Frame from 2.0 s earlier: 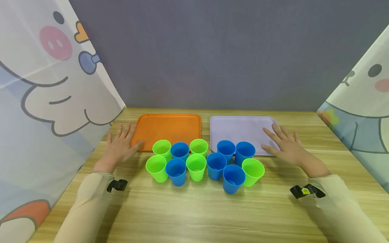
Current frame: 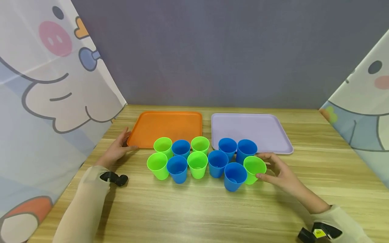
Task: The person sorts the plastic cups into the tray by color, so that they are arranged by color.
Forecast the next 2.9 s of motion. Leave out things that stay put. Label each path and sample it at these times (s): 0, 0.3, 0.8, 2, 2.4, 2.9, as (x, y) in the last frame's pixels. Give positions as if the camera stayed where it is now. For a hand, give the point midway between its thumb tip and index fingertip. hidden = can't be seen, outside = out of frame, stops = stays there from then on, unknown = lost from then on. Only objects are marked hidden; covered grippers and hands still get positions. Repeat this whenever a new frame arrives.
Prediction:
green plastic cup: (253, 169) (254, 170) (254, 170) (259, 147) (249, 133) (231, 121)
right hand: (260, 169) (260, 169) (260, 170) (267, 146) (255, 131) (235, 117)

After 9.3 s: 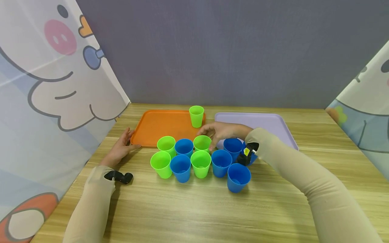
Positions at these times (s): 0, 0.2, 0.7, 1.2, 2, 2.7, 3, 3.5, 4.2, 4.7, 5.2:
green plastic cup: (202, 144) (203, 144) (203, 143) (201, 140) (192, 131) (184, 126) (182, 123) (176, 121) stops
right hand: (202, 145) (202, 145) (202, 145) (201, 139) (191, 129) (182, 122) (180, 119) (174, 117) (171, 115) stops

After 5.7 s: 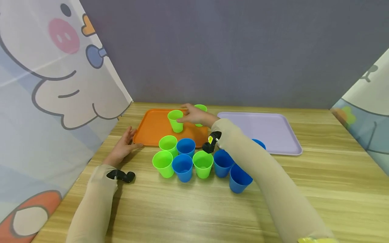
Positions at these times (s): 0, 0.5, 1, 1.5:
right hand: (177, 113) (187, 116) (195, 126) (200, 139)

